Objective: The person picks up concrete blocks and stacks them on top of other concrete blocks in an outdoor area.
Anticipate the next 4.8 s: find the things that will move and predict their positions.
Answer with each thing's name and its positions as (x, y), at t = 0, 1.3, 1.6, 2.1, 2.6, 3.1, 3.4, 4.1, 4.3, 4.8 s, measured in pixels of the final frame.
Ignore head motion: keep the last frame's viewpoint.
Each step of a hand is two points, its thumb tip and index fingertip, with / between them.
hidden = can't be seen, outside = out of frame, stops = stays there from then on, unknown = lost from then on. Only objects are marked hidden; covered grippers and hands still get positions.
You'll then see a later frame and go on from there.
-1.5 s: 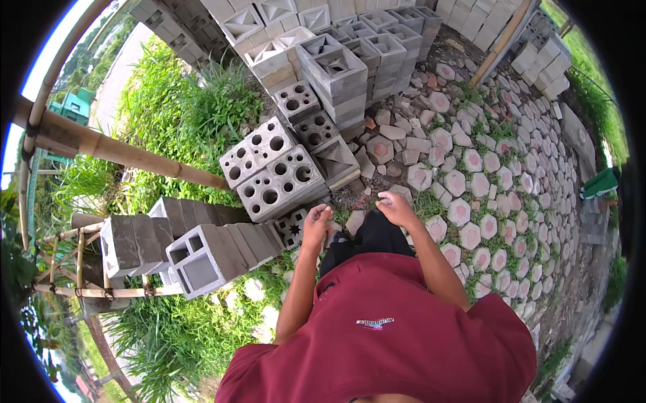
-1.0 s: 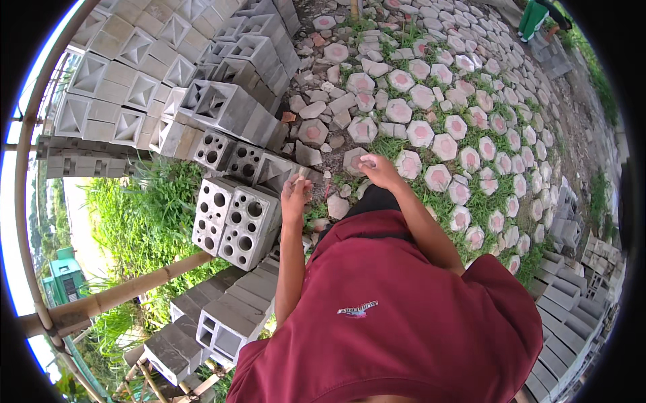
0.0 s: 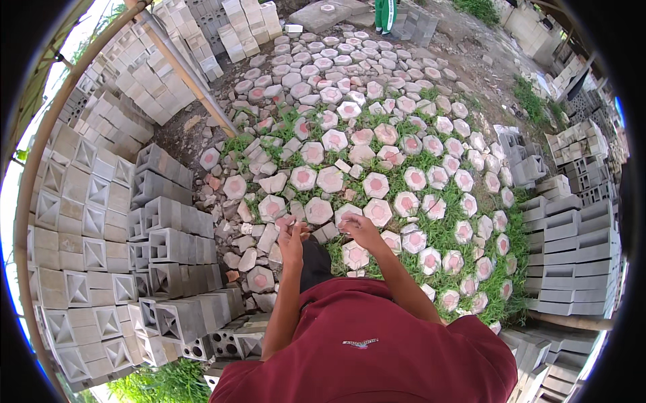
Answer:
left hand: (298, 224)/(295, 217) (305, 59)/(306, 60) (316, 33)/(317, 34) (341, 23)/(342, 25) (354, 5)/(355, 7) outside outside outside outside outside
right hand: (344, 224)/(342, 219) (332, 57)/(332, 60) (335, 32)/(337, 34) (363, 26)/(365, 29) (372, 12)/(373, 15) outside outside outside outside outside

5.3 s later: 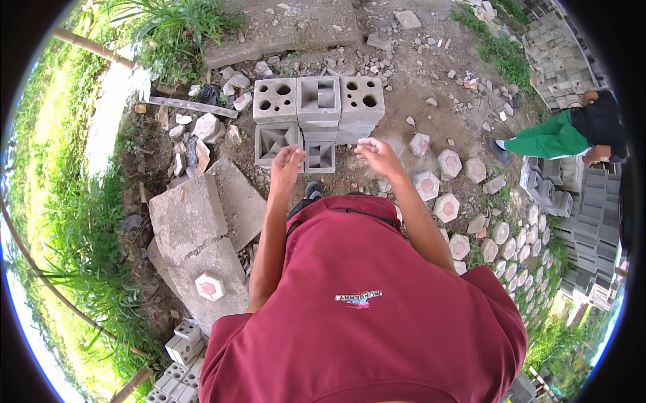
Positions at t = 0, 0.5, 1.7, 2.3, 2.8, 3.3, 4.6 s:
square concrete block with round holes: (361, 96) (361, 96) (360, 104) (402, 113) (433, 98) (434, 143) (528, 317)
left hand: (299, 149)/(301, 146) (332, 104)/(333, 108) (353, 126)/(351, 130) (385, 116)/(384, 127) (409, 98)/(404, 101) (414, 103)/(415, 119) (543, 292)/(530, 297)
right hand: (358, 148)/(358, 143) (386, 106)/(386, 107) (374, 115)/(380, 114) (416, 130)/(419, 128) (475, 109)/(454, 114) (462, 173)/(450, 173) (519, 335)/(509, 330)

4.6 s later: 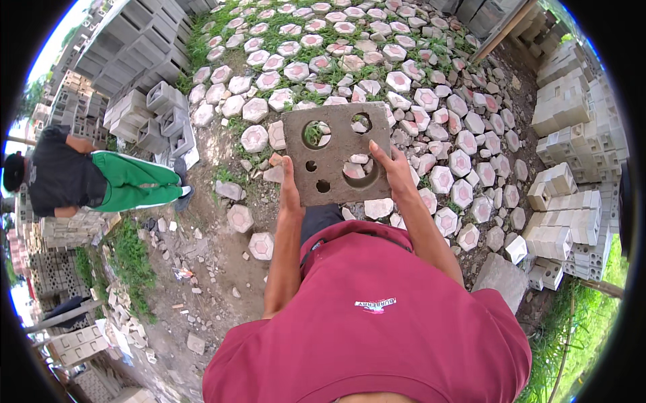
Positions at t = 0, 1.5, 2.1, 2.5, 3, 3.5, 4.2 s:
square concrete block with round holes: (338, 154) outside outside outside outside outside outside
left hand: (283, 158)/(302, 149) outside outside outside outside outside outside
right hand: (374, 145)/(370, 144) outside outside outside outside outside outside

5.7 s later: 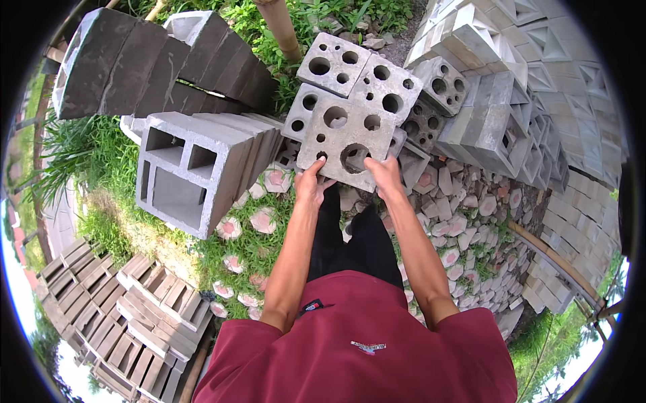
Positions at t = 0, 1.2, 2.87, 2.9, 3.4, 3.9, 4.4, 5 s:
square concrete block with round holes: (346, 141) (329, 53) (346, 95) (346, 95) (346, 95) hidden hidden hidden
left hand: (323, 158)/(321, 154) (309, 69)/(302, 73) (420, 310)/(422, 304) (418, 316)/(420, 310) (423, 334)/(424, 330) (454, 360)/(454, 357) (459, 362)/(460, 359) (472, 366)/(472, 363)
right hand: (366, 161)/(367, 148) (347, 58)/(364, 47) (390, 341)/(387, 337) (388, 344)/(386, 340) (402, 357)/(400, 354) (431, 381)/(431, 379) (443, 377)/(442, 375) (461, 377)/(460, 375)

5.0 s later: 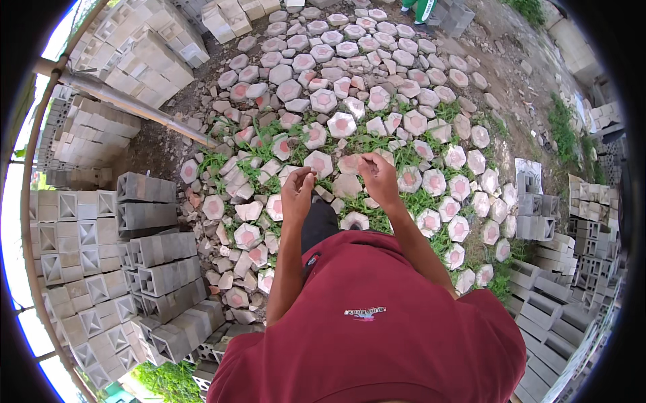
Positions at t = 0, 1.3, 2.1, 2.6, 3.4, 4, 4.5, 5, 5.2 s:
left hand: (310, 175)/(310, 168) outside outside outside outside outside outside outside outside
right hand: (360, 160)/(361, 160) outside outside outside outside outside outside outside outside

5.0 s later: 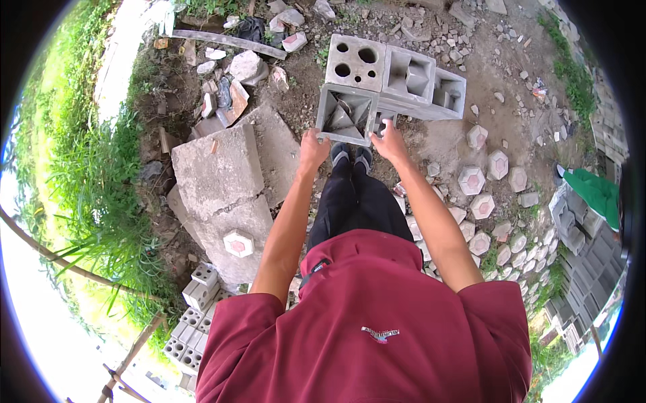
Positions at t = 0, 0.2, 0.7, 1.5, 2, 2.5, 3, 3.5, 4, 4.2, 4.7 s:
square concrete block with triangular pattern: (346, 114) (351, 116) (351, 121) (369, 154) (416, 220) (437, 298) (453, 337) (469, 350) (476, 368) (479, 372) (496, 368)
left hand: (326, 137)/(317, 129) (331, 132)/(316, 119) (328, 126)/(319, 114) (338, 154)/(333, 127) (400, 207)/(412, 177) (444, 286)/(450, 275) (465, 326)/(468, 317) (495, 339)/(487, 335) (488, 363)/(488, 357) (490, 367)/(492, 361) (505, 360)/(505, 357)
right hand: (368, 134)/(383, 120) (369, 129)/(390, 123) (363, 134)/(382, 125) (385, 184)/(399, 167) (437, 254)/(428, 230) (429, 326)/(434, 306) (434, 360)/(442, 344) (446, 367)/(454, 354) (456, 381)/(464, 370) (461, 386)/(466, 374) (486, 379)/(488, 372)

